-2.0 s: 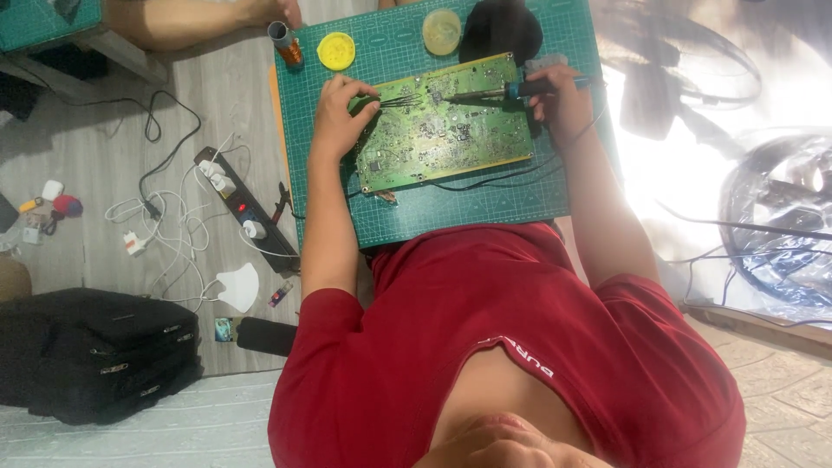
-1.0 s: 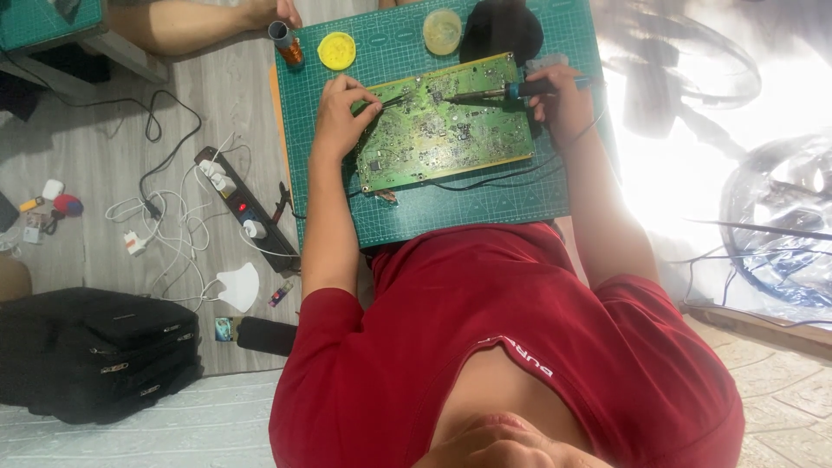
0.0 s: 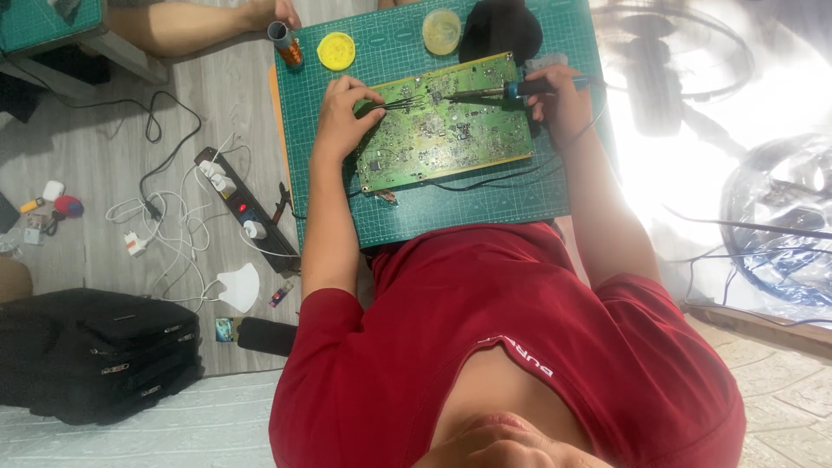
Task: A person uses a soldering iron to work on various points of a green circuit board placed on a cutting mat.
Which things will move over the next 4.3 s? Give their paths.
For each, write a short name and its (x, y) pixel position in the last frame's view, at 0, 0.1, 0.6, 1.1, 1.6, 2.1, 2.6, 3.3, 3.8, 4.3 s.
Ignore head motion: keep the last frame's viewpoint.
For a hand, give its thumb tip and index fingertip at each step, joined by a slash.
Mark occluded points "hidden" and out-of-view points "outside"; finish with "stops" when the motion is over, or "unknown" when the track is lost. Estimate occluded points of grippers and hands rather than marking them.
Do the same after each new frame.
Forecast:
left hand: (381, 113)/(379, 104) (380, 113)/(377, 106) (351, 87)/(346, 75) unknown

